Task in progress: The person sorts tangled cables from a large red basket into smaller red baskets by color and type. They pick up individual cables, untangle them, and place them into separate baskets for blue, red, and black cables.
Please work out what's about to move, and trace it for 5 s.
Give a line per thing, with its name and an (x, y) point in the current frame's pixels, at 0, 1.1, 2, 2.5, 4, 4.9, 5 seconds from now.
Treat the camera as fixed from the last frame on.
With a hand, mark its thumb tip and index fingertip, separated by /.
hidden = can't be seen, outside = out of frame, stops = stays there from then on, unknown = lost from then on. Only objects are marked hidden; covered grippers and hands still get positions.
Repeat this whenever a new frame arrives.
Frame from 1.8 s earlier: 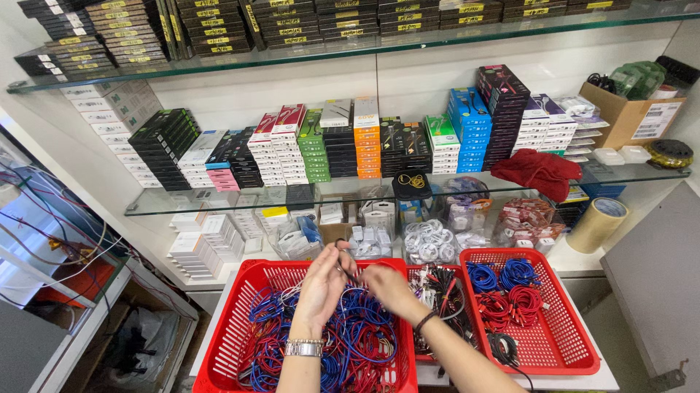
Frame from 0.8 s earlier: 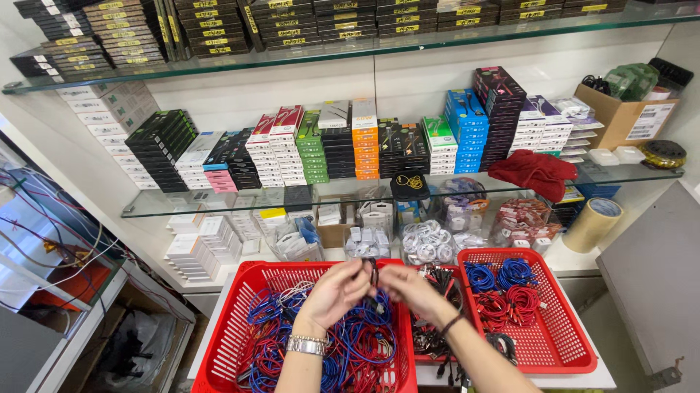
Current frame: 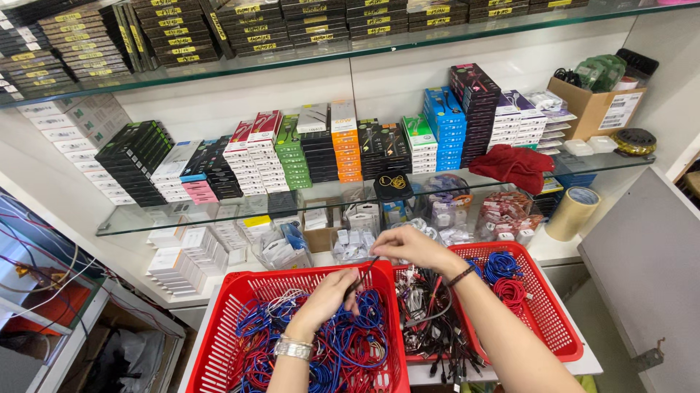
black cable: (355, 284) (367, 268) (399, 284) (409, 274) (432, 288) (496, 289) (486, 295)
left hand: (352, 272)/(358, 292) (360, 257)/(367, 266) (407, 285)/(410, 279) (421, 278)/(417, 269) (448, 290)/(448, 279) (533, 283)/(528, 277) (515, 299)/(511, 294)
right hand: (379, 257)/(375, 258) (382, 265)/(373, 264) (423, 277)/(412, 274) (432, 289)/(432, 265) (453, 303)/(448, 286) (533, 296)/(528, 291) (517, 305)/(515, 296)

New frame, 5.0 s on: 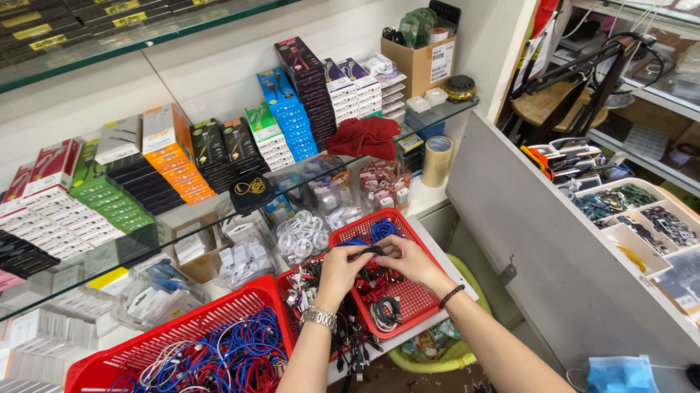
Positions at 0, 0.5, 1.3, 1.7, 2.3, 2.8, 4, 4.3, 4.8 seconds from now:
black cable: (370, 253) (298, 356) (395, 284) stops
blue cable: hidden hidden hidden hidden (74, 378) (179, 332) (151, 274) (130, 298) (142, 308)
left hand: (369, 256)/(367, 251) (225, 391)/(227, 374) (333, 220)/(340, 229) (193, 285)/(207, 287) outside/(50, 379) (158, 359)/(177, 366) outside outside (116, 366)/(111, 354)
right hand: (377, 260)/(374, 250) (244, 378)/(241, 365) (334, 221)/(334, 220) (214, 294)/(214, 289) (63, 382)/(77, 382) (170, 304)/(178, 282) (205, 190)/(209, 196) (188, 222)/(194, 224) (149, 251)/(144, 246)

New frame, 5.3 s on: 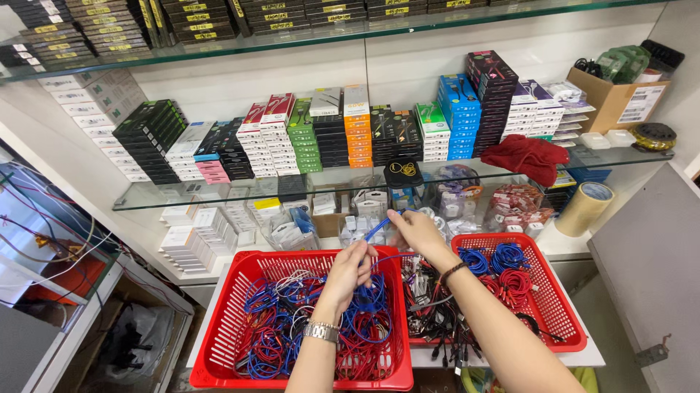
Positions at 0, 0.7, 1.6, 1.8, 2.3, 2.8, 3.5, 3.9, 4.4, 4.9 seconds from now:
blue cable: (375, 230) (301, 222) (179, 228) (223, 275) (160, 257) (163, 308) (213, 272) (210, 291) (213, 306) (188, 256)
left hand: (364, 241)/(375, 254) (307, 231)/(318, 234) (251, 227)/(257, 222) (270, 259)/(276, 277) (230, 253)/(230, 248) (220, 291)/(211, 295) (260, 243)/(271, 242) (261, 262)/(271, 281) (282, 275)/(275, 299) (255, 243)/(263, 242)
right hand: (389, 209)/(396, 224) (337, 214)/(335, 226) (281, 291)/(277, 304) (312, 233)/(309, 239) (312, 286)/(311, 294) (382, 248)/(384, 253) (284, 297)/(285, 307) (307, 251)/(303, 251) (296, 272)/(296, 271) (267, 299)/(261, 300)

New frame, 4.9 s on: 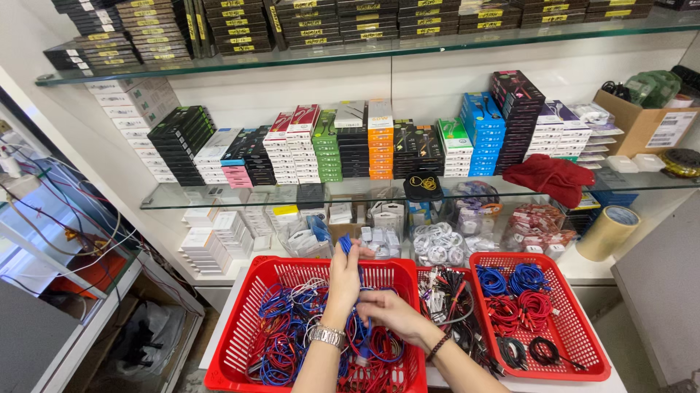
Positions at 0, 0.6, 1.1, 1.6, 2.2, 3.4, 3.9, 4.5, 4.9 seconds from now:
blue cable: (347, 247) (375, 297) (412, 295) (454, 246) (496, 209) (485, 249) stops
blue cable: hidden hidden hidden hidden hidden (304, 265) (299, 239) (347, 219) (365, 203)
left hand: (354, 243)/(359, 242) (374, 264)/(374, 284) (406, 287)/(404, 285) (451, 250)/(438, 234) (495, 230)/(486, 224) (286, 243)/(287, 244) (305, 244)/(301, 225) (328, 186)/(339, 199) (368, 257)/(380, 265)
right hand: (361, 303)/(352, 303) (382, 280)/(375, 269) (416, 293)/(415, 283) (456, 251)/(455, 245) (498, 212)/(500, 202) (309, 271)/(309, 268) (285, 216)/(282, 210) (352, 285)/(345, 281) (387, 175)/(378, 187)

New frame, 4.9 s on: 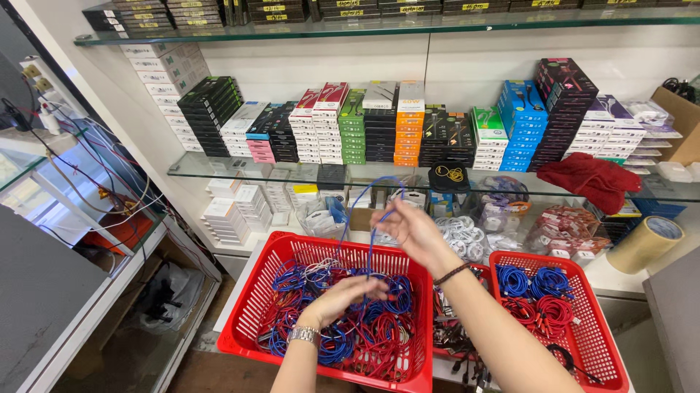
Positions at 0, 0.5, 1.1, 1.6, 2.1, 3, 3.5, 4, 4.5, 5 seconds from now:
blue cable: (374, 224) (340, 228) (349, 248) (339, 256) (303, 247) (290, 271) (282, 297) (301, 289) (318, 271) (313, 262)
left hand: (372, 281)/(384, 289) (328, 220)/(347, 220) (296, 267)/(302, 268) (341, 252)/(348, 259) (303, 230)/(316, 231) (310, 275)/(299, 274) (281, 273)/(279, 295) (311, 268)/(310, 282) (338, 264)/(338, 278) (329, 254)/(335, 264)
right hand: (401, 198)/(389, 209) (347, 283)/(343, 301) (430, 199)/(420, 209) (344, 252)/(342, 247) (317, 288)/(315, 302) (345, 271)/(343, 275) (400, 211)/(406, 211) (369, 269)/(362, 275) (350, 301)/(346, 307) (324, 334)/(320, 334)

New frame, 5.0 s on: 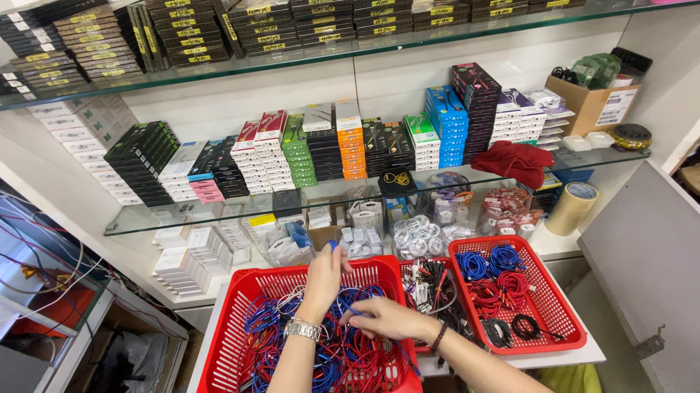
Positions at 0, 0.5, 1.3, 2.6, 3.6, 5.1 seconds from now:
blue cable: (334, 250) (359, 268) (407, 283) (485, 206) (460, 240) (460, 240)
left hand: (340, 245)/(346, 255) (348, 253)/(355, 270) (410, 277)/(408, 288) (483, 211)/(483, 196) (299, 251)/(302, 249) (312, 274)/(311, 262)
right hand: (353, 319)/(348, 323) (368, 286)/(368, 292) (412, 276)/(402, 262) (492, 201)/(491, 195) (319, 265)/(317, 270) (301, 237)/(310, 239)

